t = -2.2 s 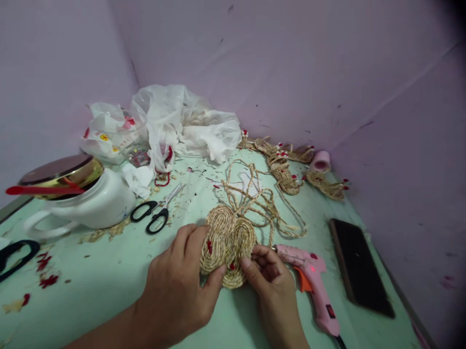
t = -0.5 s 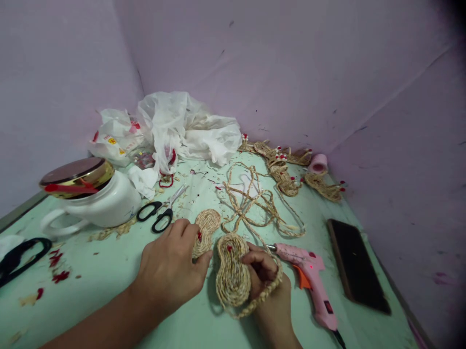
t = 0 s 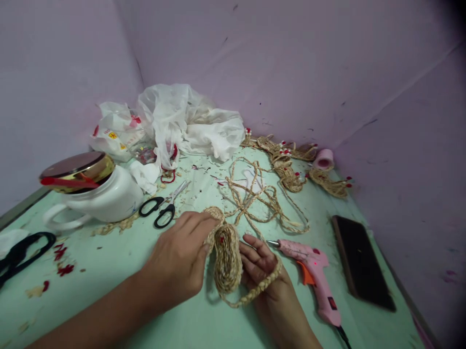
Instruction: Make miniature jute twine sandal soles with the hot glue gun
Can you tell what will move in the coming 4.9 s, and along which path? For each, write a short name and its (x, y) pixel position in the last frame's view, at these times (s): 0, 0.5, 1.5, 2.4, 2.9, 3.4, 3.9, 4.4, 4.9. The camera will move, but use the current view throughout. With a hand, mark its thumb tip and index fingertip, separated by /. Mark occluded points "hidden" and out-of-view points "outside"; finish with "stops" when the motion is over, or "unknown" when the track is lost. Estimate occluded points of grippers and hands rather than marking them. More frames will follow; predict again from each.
smaller coiled jute sole: (212, 218) (212, 218) (208, 231) (213, 233) (214, 239) (215, 243) (219, 244) (215, 243) (214, 247)
coiled jute sole with trailing twine: (227, 258) (235, 241) (239, 238) (240, 239) (233, 242) (239, 246) (246, 249) (232, 251) (230, 248)
left hand: (204, 242)/(221, 225) (232, 257)/(227, 262) (206, 246)/(202, 224) (212, 236)/(204, 240) (215, 239)/(210, 250) (216, 240)/(209, 255) (212, 241)/(209, 252) (215, 240)/(209, 253) (217, 241)/(214, 252)
right hand: (248, 256)/(248, 239) (277, 233)/(258, 221) (242, 247)/(239, 237) (246, 246)/(241, 232) (242, 250)/(236, 235) (245, 252)/(244, 251) (252, 251)/(254, 258) (240, 254)/(239, 262) (236, 254)/(233, 258)

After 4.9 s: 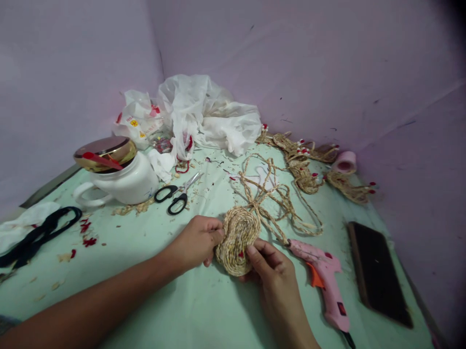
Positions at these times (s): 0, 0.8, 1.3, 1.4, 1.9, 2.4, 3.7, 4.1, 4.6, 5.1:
smaller coiled jute sole: (225, 238) (224, 238) (223, 237) hidden hidden hidden hidden (231, 232) (234, 229) (230, 233)
coiled jute sole with trailing twine: (240, 240) (239, 241) (237, 240) (237, 239) (239, 240) (241, 240) (240, 237) (249, 236) (260, 233) (243, 237)
left hand: (227, 232)/(223, 243) (227, 232)/(222, 245) (227, 233)/(229, 245) (228, 231)/(227, 245) (236, 245)/(232, 247) (243, 249)/(237, 246) (238, 230)/(230, 246) (233, 232)/(231, 239) (228, 230)/(227, 237) (232, 235)/(231, 241)
right hand: (245, 246)/(242, 251) (246, 246)/(244, 248) (243, 244)/(245, 248) (243, 244)/(245, 248) (247, 243)/(251, 242) (241, 253)/(241, 245) (248, 250)/(251, 244) (256, 245)/(256, 239) (266, 247)/(267, 238) (251, 246)/(253, 242)

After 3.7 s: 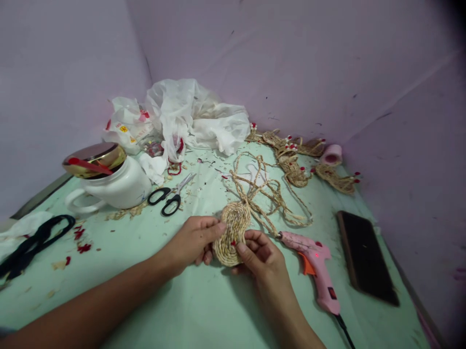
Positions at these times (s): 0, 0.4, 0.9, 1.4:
coiled jute sole with trailing twine: (232, 233) (240, 231) (250, 227) (235, 232)
right hand: (239, 244)/(243, 238) (246, 238)/(248, 233) (255, 240)/(258, 232) (242, 240)/(245, 236)

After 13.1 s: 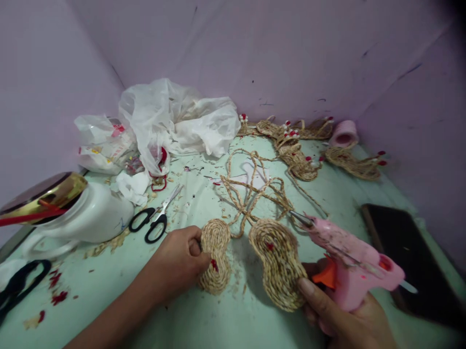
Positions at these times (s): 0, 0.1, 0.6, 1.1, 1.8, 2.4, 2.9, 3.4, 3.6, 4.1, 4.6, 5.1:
smaller coiled jute sole: (215, 256) (213, 256) (211, 247) stops
coiled jute sole with trailing twine: hidden (273, 263) (270, 262) (267, 267) (264, 269) (264, 272) (271, 279) (278, 287) (270, 280) (270, 280) (267, 283) (266, 282)
pink hot glue gun: hidden (346, 259) (340, 254) (335, 254) (331, 255) (333, 258) (340, 260) (347, 262) (340, 256) (344, 257) (344, 260) (343, 261)
left hand: (206, 256)/(203, 256) (207, 255)/(201, 257) (205, 241)/(195, 230) (263, 290)/(257, 285) (260, 286)/(254, 293) (257, 284)/(251, 290) unknown

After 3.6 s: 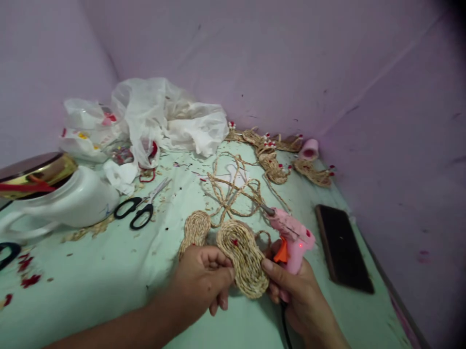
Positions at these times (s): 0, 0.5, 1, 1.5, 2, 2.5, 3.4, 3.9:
pink hot glue gun: (294, 237) (297, 237) (297, 239) (296, 240) (296, 241) (295, 242) (293, 246) (295, 237)
left hand: (237, 271)/(232, 275) (241, 271)/(233, 277) (240, 272)/(232, 277) (239, 271)/(231, 276) (240, 274)/(230, 274) (245, 274)/(235, 275) (242, 271)/(236, 278) (248, 270)/(236, 267)
right hand: (260, 257)/(265, 264) (263, 261)/(267, 268) (259, 260)/(265, 265) (257, 263)/(264, 268) (257, 263)/(263, 268) (258, 264)/(262, 271) (255, 267)/(258, 275) (260, 260)/(261, 268)

